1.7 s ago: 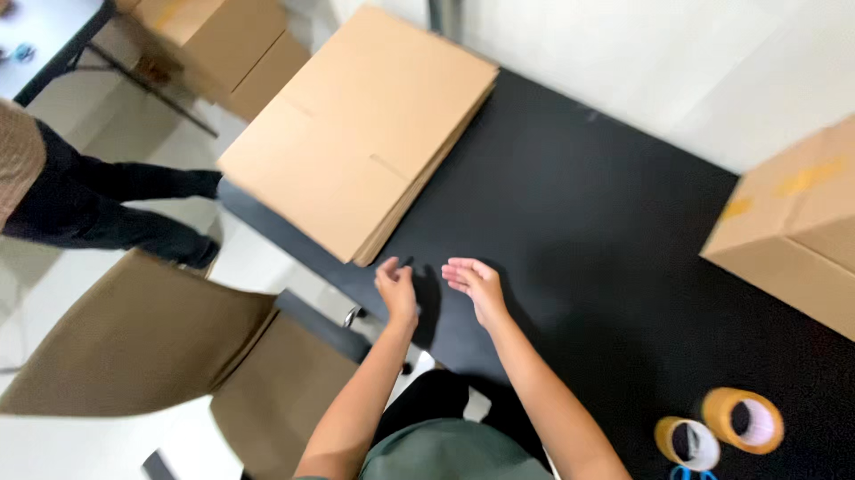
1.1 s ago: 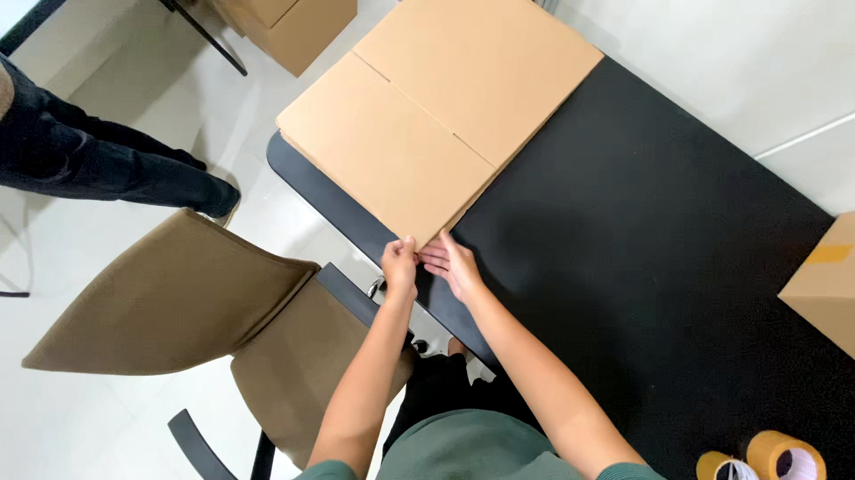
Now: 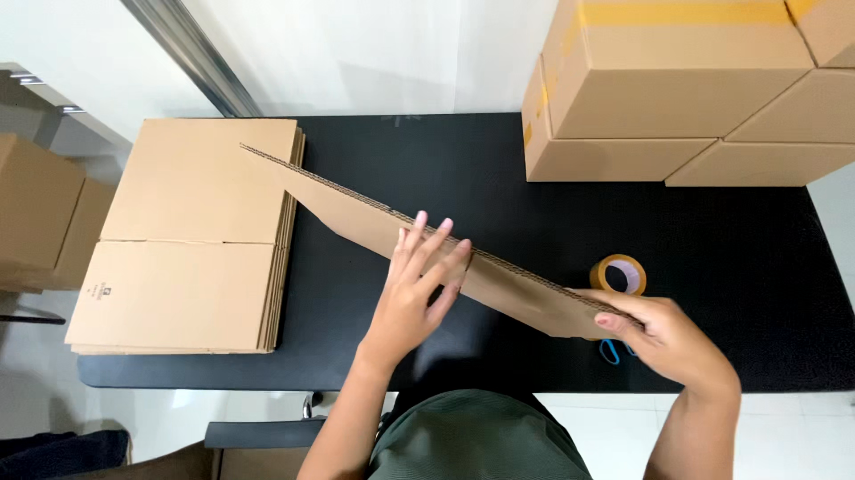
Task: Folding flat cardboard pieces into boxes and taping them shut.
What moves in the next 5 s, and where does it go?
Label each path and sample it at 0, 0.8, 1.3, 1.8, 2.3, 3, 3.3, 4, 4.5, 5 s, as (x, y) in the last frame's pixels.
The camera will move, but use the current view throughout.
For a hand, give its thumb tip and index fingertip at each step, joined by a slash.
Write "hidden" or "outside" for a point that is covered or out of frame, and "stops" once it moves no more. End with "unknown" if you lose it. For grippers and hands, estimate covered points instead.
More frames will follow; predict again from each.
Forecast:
brown cardboard box: (427, 260) (498, 223) (505, 252) (511, 259) (475, 272) (475, 287) (473, 281) (469, 288) (458, 287) (467, 286)
left hand: (457, 279)/(472, 248) (456, 362)/(456, 364) (361, 248)/(368, 243) (361, 214)/(311, 180) (361, 207)/(345, 210) (329, 449)/(385, 328) (381, 321)/(338, 297) (501, 323)/(469, 266) (506, 308)/(483, 257) (523, 310)/(499, 257)
right hand: (596, 318)/(579, 291) (622, 242)/(621, 247) (523, 425)/(501, 382) (536, 351)/(550, 348) (726, 380)/(677, 284) (590, 300)/(553, 289) (631, 279)/(599, 257) (488, 317)/(478, 278) (584, 316)/(580, 288) (590, 339)/(592, 334)

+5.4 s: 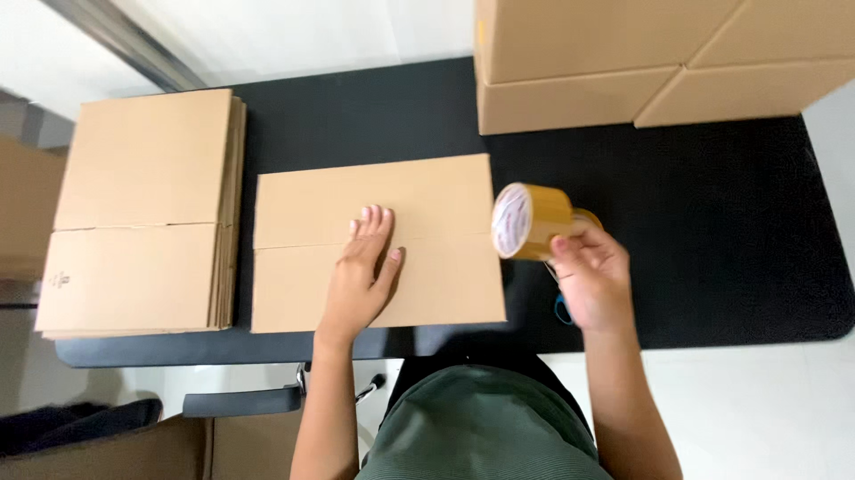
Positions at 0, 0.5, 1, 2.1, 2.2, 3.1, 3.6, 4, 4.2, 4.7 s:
roll of brown packing tape: (532, 221) (378, 226) (361, 237) (364, 240) stops
left hand: (399, 252)/(388, 211) (338, 242)/(332, 198) (375, 244)/(363, 189) (374, 245)/(379, 212) (377, 251)/(375, 207) (377, 247)/(362, 231) (371, 253)/(345, 224) (369, 258)/(333, 243) (368, 258)/(334, 244) (363, 261)/(348, 267)
right hand: (554, 241)/(551, 232) (401, 250)/(394, 245) (400, 251)/(399, 258) (396, 250)/(395, 253) (398, 251)/(397, 256) (388, 264)/(387, 269) (402, 269)/(400, 275) stops

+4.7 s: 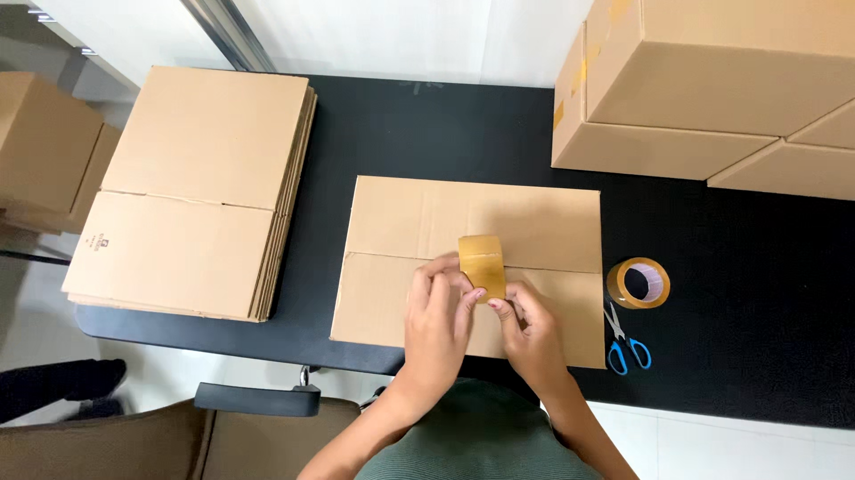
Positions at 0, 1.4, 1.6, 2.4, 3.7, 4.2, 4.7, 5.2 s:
roll of brown packing tape: (482, 268) (485, 265) (481, 269) (489, 272) (446, 263) (437, 264) (435, 269) (434, 273)
left hand: (483, 288)/(467, 291) (464, 260)/(458, 268) (465, 269)/(461, 275) (487, 262)/(479, 260) (323, 257)/(328, 260) (319, 254)/(321, 261) (308, 258)/(310, 265) (310, 260)/(311, 266)
right hand: (498, 300)/(492, 306) (496, 294)/(494, 302) (494, 297)/(490, 304) (497, 292)/(496, 295) (481, 276)/(483, 237) (463, 280)/(461, 239) (460, 291)/(454, 243) (451, 295)/(450, 252)

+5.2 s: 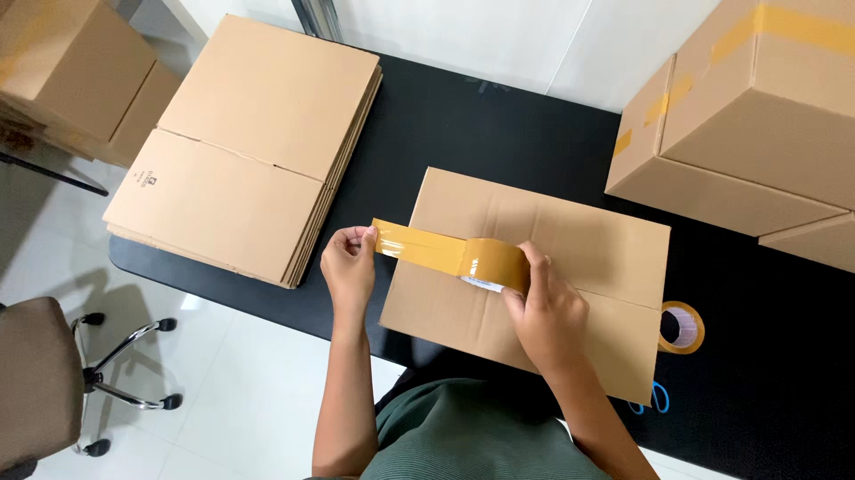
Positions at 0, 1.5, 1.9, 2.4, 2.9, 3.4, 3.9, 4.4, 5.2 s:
roll of brown packing tape: (494, 265) (489, 269) (490, 271) (507, 274) (509, 265) (487, 256) (468, 243) (468, 245) (475, 250)
left hand: (372, 229)/(371, 235) (383, 236)/(380, 244) (407, 270)/(405, 267) (422, 274)/(403, 230) (437, 274)/(421, 205) (407, 261)/(403, 232) (380, 245)/(368, 216) (386, 256)/(372, 231) (386, 268)/(387, 261)
right hand: (507, 290)/(520, 248) (507, 295)/(523, 252) (508, 292)/(525, 253) (516, 295)/(535, 259) (534, 279)/(547, 248) (512, 271)/(524, 242) (493, 259)/(510, 227) (490, 257)/(504, 231) (500, 258)/(507, 232)

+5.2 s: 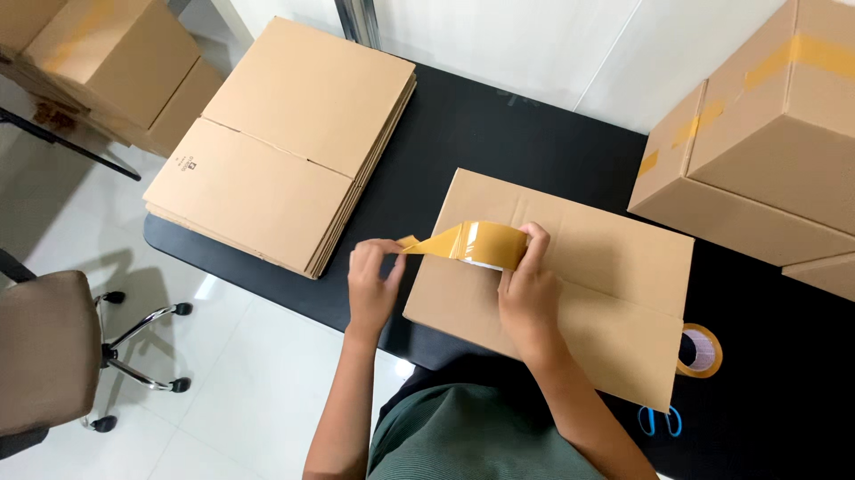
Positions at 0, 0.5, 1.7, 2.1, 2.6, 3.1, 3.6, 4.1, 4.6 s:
brown cardboard box: (556, 283) (556, 283) (556, 283) (556, 283) (562, 288) (568, 285) (573, 283) (580, 287) (571, 288)
roll of brown packing tape: (492, 245) (504, 249) (505, 257) (506, 257) (498, 256) (721, 345) (688, 336) (689, 337) (663, 334)
left hand: (403, 256)/(406, 249) (404, 243)/(401, 236) (420, 260)/(432, 240) (423, 247)/(411, 203) (486, 316)/(471, 205) (485, 313)/(470, 199) (490, 321)/(475, 210) (737, 417)/(698, 308) (514, 253)/(463, 216)
right hand: (515, 255)/(524, 230) (527, 262)/(534, 228) (512, 273)/(532, 247) (514, 280)/(535, 247) (521, 270)/(534, 241) (749, 368)/(745, 335) (700, 335)/(702, 330) (693, 336)/(700, 327) (675, 342)/(678, 321)

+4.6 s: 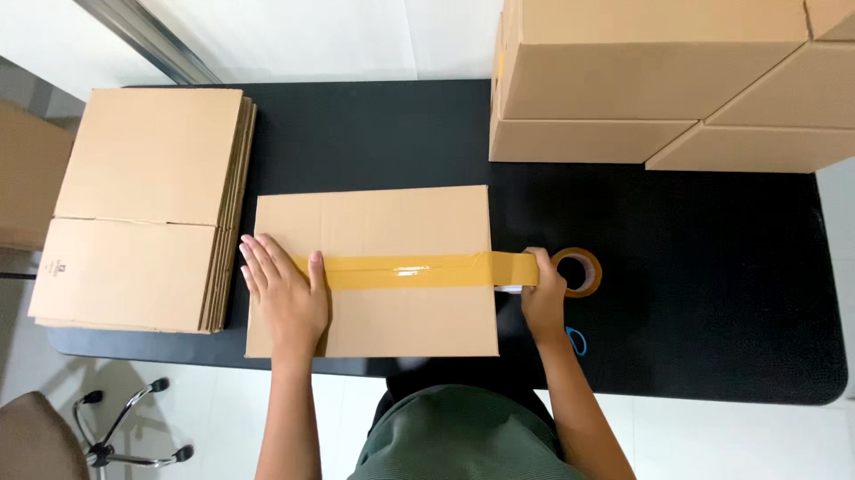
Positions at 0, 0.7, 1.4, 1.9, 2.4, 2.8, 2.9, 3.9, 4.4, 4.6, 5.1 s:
roll of brown packing tape: (516, 271) (577, 261) (595, 254) (594, 256) (596, 260) (599, 260) (604, 259) (533, 305) (514, 307) (507, 309) (513, 324)
blue-handled scissors: (573, 337) (573, 337) (550, 319) (529, 346) (532, 303) (533, 304) (532, 302) (551, 322) (571, 324) stops
left hand: (322, 255)/(265, 237) (547, 281)/(544, 215) (588, 249)/(584, 246) (582, 253)/(576, 257) (584, 258)/(581, 251) (585, 259)/(584, 253) (588, 254)/(587, 252) (535, 327)/(536, 325) (515, 319)/(519, 318) (518, 334)/(526, 322) (427, 293)/(400, 236)
right hand: (529, 275)/(523, 255) (596, 267)/(610, 245) (547, 340)/(562, 327) (525, 360)/(514, 345) (529, 314)/(517, 314) (526, 321)/(520, 321) (526, 320)/(520, 319) (547, 335)/(556, 326) (520, 244)/(490, 251) (513, 238)/(508, 247) (504, 234)/(512, 233)

